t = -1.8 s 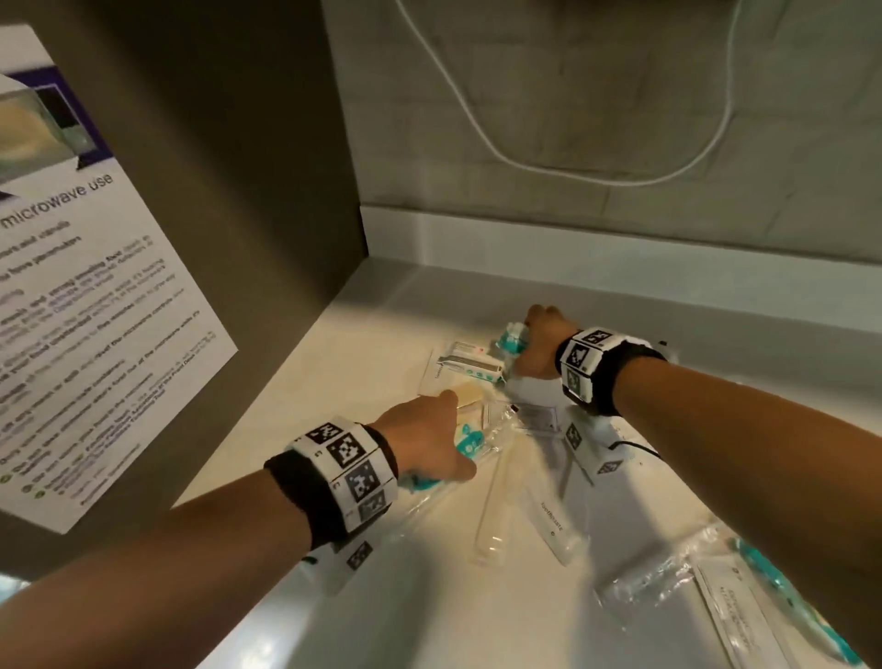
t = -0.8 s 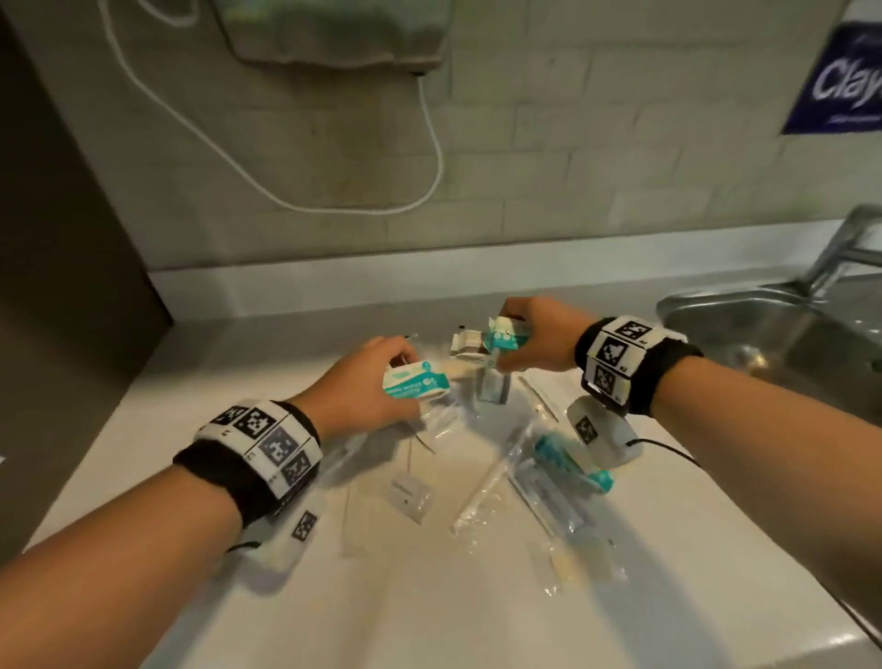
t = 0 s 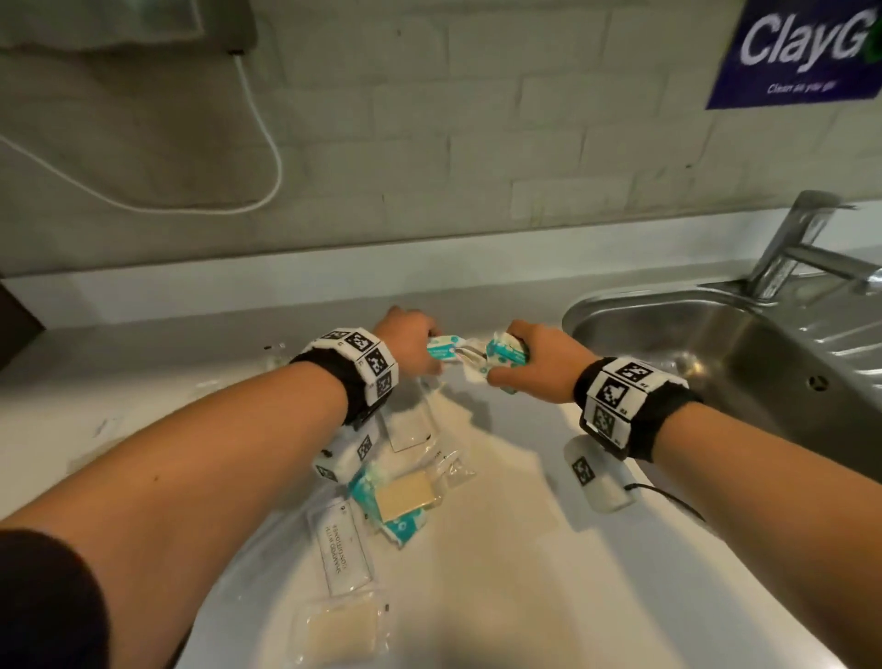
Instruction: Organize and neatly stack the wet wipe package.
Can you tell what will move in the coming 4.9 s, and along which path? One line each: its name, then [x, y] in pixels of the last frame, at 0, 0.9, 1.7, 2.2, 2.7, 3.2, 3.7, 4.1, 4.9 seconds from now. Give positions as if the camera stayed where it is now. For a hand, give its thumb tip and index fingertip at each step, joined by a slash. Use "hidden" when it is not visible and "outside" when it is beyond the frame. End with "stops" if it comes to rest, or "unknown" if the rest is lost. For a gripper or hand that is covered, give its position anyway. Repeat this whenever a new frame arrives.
teal wet wipe pack: [507, 350] [458, 357] [411, 388] [453, 393] [492, 398] [527, 408] [515, 413] [520, 474] [467, 483]
teal wet wipe pack: [446, 349] [431, 364] [385, 395] [458, 374] stops
teal wet wipe pack: [383, 508] [383, 508] [343, 509] [357, 383] [437, 404] [459, 406] [451, 395] stops
teal wet wipe pack: hidden hidden hidden [442, 444] [469, 451] [472, 453] [467, 472] [456, 370] [446, 442]
left hand: [443, 370]/[441, 345] [402, 468]/[417, 421] [330, 535]/[335, 482] [359, 405]/[341, 370] [435, 421]/[431, 383] [465, 414]/[452, 376] [469, 492]/[470, 450] [459, 348]/[430, 349] [452, 423]/[429, 419]
right hand: [486, 374]/[503, 356] [435, 380]/[453, 357] [383, 406]/[401, 406] [439, 429]/[446, 446] [470, 427]/[486, 428] [478, 382]/[485, 374] [489, 375]/[514, 384] [472, 462]/[480, 452] [482, 509]/[491, 459]

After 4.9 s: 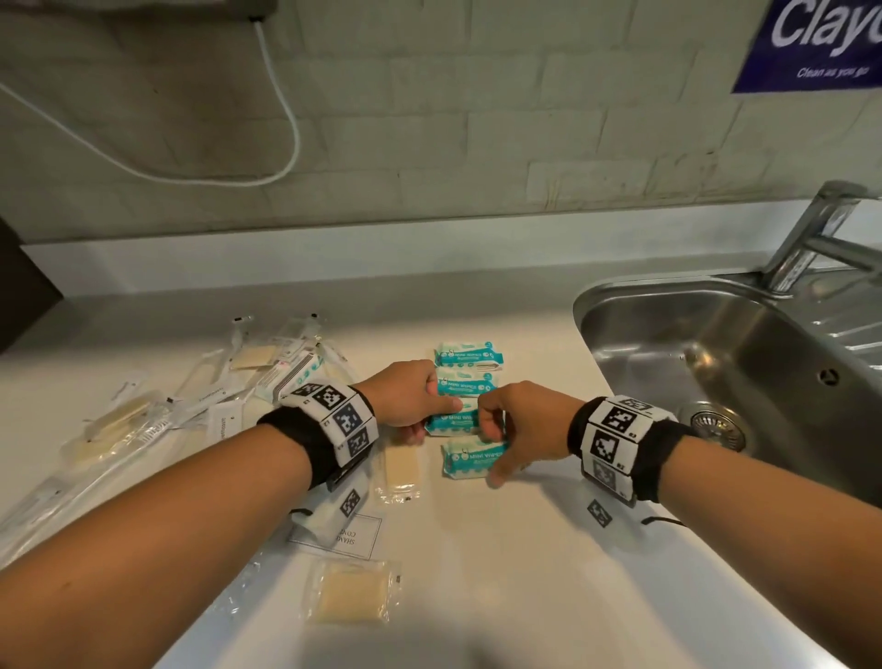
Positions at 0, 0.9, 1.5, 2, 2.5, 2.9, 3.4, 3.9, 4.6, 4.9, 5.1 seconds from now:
teal wet wipe pack: [473, 459] [479, 431] [479, 431] [479, 431] [479, 431] [479, 431] [439, 436] [434, 406] [455, 406] stops
teal wet wipe pack: [469, 355] [469, 355] [469, 355] [469, 355] [469, 355] [469, 355] [469, 346] [460, 327] [453, 327] stops
teal wet wipe pack: [453, 419] [468, 404] [468, 404] [468, 404] [456, 402] [445, 400] [432, 398] [428, 374] [451, 374] stops
teal wet wipe pack: hidden hidden hidden hidden hidden hidden [440, 463] [438, 429] [463, 431] stops

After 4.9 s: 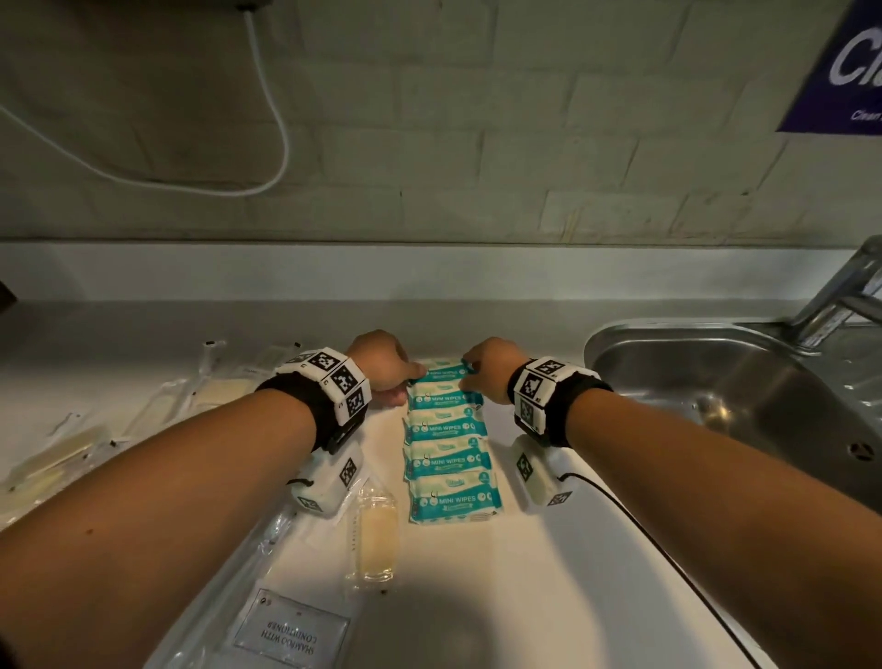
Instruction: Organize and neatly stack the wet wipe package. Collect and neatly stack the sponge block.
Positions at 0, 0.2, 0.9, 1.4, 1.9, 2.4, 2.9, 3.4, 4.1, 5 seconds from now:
teal wet wipe pack: [446, 458] [446, 458] [446, 458] [450, 451] [450, 450] [438, 456] [459, 431] stops
teal wet wipe pack: [453, 498] [453, 498] [453, 498] [453, 498] [450, 495] [437, 497] [468, 452] stops
wrapped yellow sponge block: outside outside outside outside outside outside outside outside [37, 451] [70, 458]
wrapped yellow sponge block: [376, 539] [376, 539] [376, 539] [376, 539] [376, 539] [376, 539] [377, 563] [377, 548] [193, 425] hidden
left hand: [429, 369]/[411, 386] [429, 372]/[414, 384] [424, 452]/[410, 443] [434, 465]/[417, 454] [435, 465]/[419, 451] [427, 491]/[411, 459] outside/[340, 662] outside [21, 458]/[36, 425] [46, 467]/[54, 437]
right hand: [461, 381]/[471, 369] [464, 381]/[474, 373] [460, 435]/[478, 415] [459, 455]/[479, 453] [446, 514]/[469, 467] [423, 513]/[444, 435] [373, 568]/[376, 541] [385, 597]/[382, 524] [193, 437]/[198, 417] [215, 398]/[241, 378]

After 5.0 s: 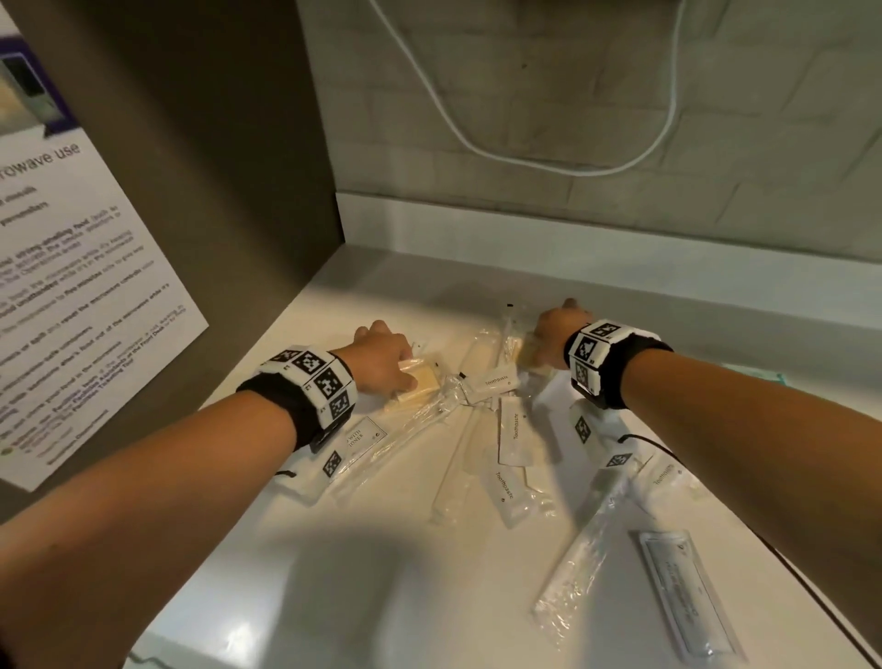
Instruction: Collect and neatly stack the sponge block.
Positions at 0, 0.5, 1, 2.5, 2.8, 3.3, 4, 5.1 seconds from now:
wrapped yellow sponge block: [418, 378] [412, 382] [406, 396] [593, 387] [579, 360] [530, 340] [493, 357] [646, 473]
wrapped yellow sponge block: [515, 349] [492, 343] [460, 396] hidden hidden hidden hidden hidden
small white paper sachet: [685, 593] [685, 593] [685, 593] [673, 574] [612, 481] [484, 444] stops
long clear toothbrush packet: [586, 552] [586, 552] [586, 552] [586, 552] [577, 528] [515, 540] stops
left hand: [415, 381]/[408, 358] [402, 387]/[398, 369] [407, 404]/[402, 380] [597, 390]/[607, 361] [583, 364]/[594, 336] [532, 345]/[540, 317] [492, 361]/[506, 328] [645, 509]/[642, 442]
right hand: [527, 355]/[542, 343] [510, 353]/[506, 325] [472, 404]/[465, 385] [669, 590]/[666, 478] [612, 507]/[617, 442] [564, 402]/[576, 368] [512, 412]/[516, 404] [670, 499]/[672, 463]

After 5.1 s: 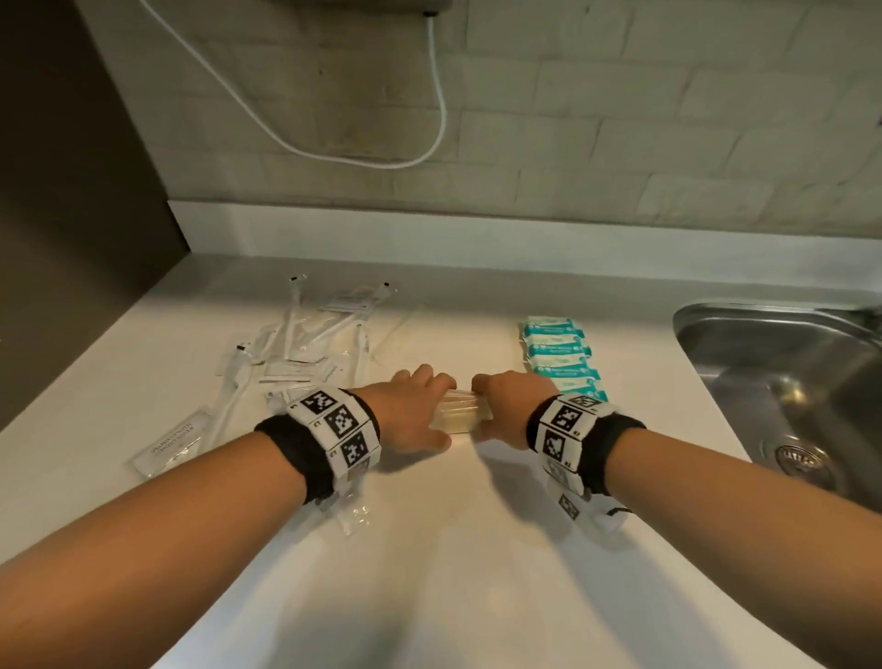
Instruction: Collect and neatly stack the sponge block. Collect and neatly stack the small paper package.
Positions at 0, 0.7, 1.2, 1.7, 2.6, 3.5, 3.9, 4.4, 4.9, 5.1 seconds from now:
wrapped yellow sponge block: [458, 411] [464, 408] [463, 414] [475, 345] [479, 322] [474, 317] hidden hidden hidden hidden
small white paper sachet: [292, 371] [292, 371] [292, 371] hidden hidden hidden hidden hidden [286, 316] [272, 317]
left hand: [451, 439]/[453, 386] [448, 421]/[459, 379] [459, 432]/[459, 411] [469, 360]/[463, 326] [485, 328]/[460, 314] [454, 304]/[436, 293] [325, 357]/[312, 338] [316, 348]/[300, 332] [277, 299]/[275, 321] [249, 293]/[252, 318]
right hand: [472, 427]/[475, 398] [477, 426]/[472, 403] [472, 440]/[469, 411] [479, 367]/[490, 344] [482, 328]/[500, 313] [470, 326]/[492, 296] [346, 308]/[351, 293] [346, 313]/[349, 310] [337, 305]/[340, 297] [339, 301]/[339, 295]

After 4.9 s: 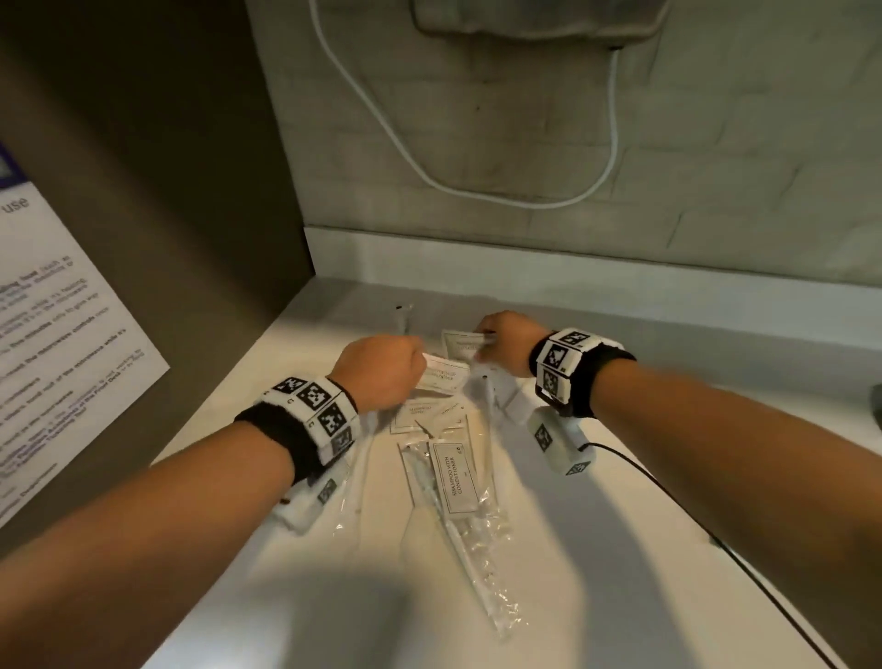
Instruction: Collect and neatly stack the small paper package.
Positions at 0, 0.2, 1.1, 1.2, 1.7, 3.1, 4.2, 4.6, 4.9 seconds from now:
small white paper sachet: [456, 476] [456, 476] [456, 476] [456, 476] [446, 466] [426, 404] [412, 418] [370, 395] [300, 500]
small white paper sachet: [466, 345] [475, 346] [417, 379] [408, 381] [365, 370] [346, 376] [353, 371] [315, 368] [284, 375]
small white paper sachet: [441, 374] [431, 377] [395, 390] [393, 384] [344, 361] [327, 361] [332, 360] [290, 356] [254, 366]
small white paper sachet: [420, 415] [420, 415] [420, 415] [420, 415] [420, 415] [420, 415] [404, 427] [364, 398] [306, 505]
left hand: [421, 347]/[414, 369] [397, 341]/[396, 366] [381, 373]/[398, 364] [363, 369]/[383, 362] [317, 357]/[334, 341] [302, 362]/[318, 347] [309, 358]/[323, 343] [271, 357]/[284, 339] [238, 367]/[248, 349]
right hand: [477, 356]/[477, 345] [488, 356]/[484, 348] [413, 398]/[448, 369] [413, 408]/[451, 369] [445, 482]/[438, 425] [426, 405]/[422, 384] [412, 430]/[416, 392] [400, 392]/[393, 382] [324, 482]/[300, 479]

